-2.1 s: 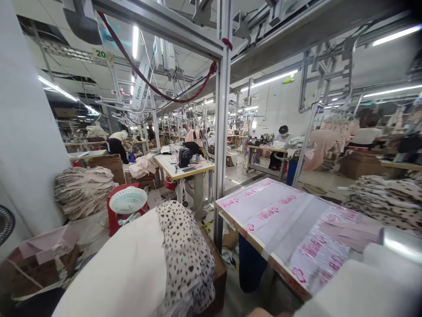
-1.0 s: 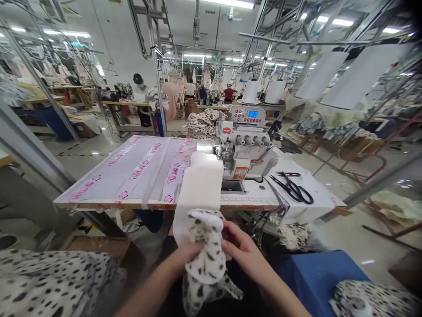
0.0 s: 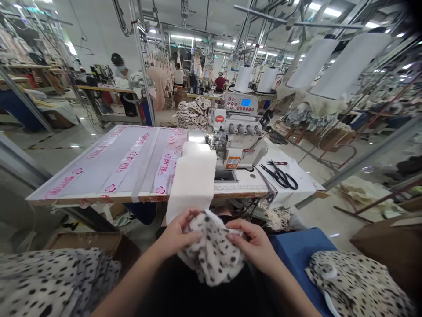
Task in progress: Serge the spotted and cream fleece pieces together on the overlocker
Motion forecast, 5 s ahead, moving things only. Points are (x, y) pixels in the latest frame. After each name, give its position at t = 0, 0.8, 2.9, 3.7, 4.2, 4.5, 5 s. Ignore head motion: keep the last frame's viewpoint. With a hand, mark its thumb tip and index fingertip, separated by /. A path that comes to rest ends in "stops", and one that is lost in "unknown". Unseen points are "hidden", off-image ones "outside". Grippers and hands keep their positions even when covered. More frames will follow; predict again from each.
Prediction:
cream fleece piece: (193, 183) (193, 183) (193, 183) (193, 183) (215, 169) (217, 168) (212, 172)
spotted fleece piece with white trim: (212, 248) (207, 243) (220, 247) (174, 202) (192, 189) (196, 185) (195, 182)
left hand: (201, 234)/(202, 218) (178, 239)/(174, 240) (173, 246)/(170, 242) (152, 105)/(151, 105) (209, 141)/(206, 147) (209, 142)/(207, 147) (209, 149)/(205, 152)
right hand: (228, 235)/(224, 230) (233, 246)/(232, 238) (254, 226)/(253, 220) (238, 258)/(231, 229) (215, 194)/(213, 185) (210, 184)/(210, 186) (198, 196)/(203, 205)

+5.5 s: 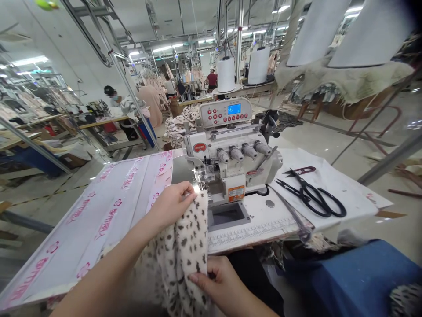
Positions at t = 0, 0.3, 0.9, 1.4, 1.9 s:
spotted fleece piece with white trim: (179, 260) (183, 258) (186, 247) (188, 244) (185, 250)
left hand: (196, 193)/(192, 198) (196, 193)/(192, 198) (195, 188)/(194, 191) (194, 185)/(192, 189) (197, 185)/(194, 189)
right hand: (192, 277)/(206, 291) (212, 240)/(210, 238) (208, 206)/(203, 193) (212, 217)/(209, 212) (205, 236)/(212, 245)

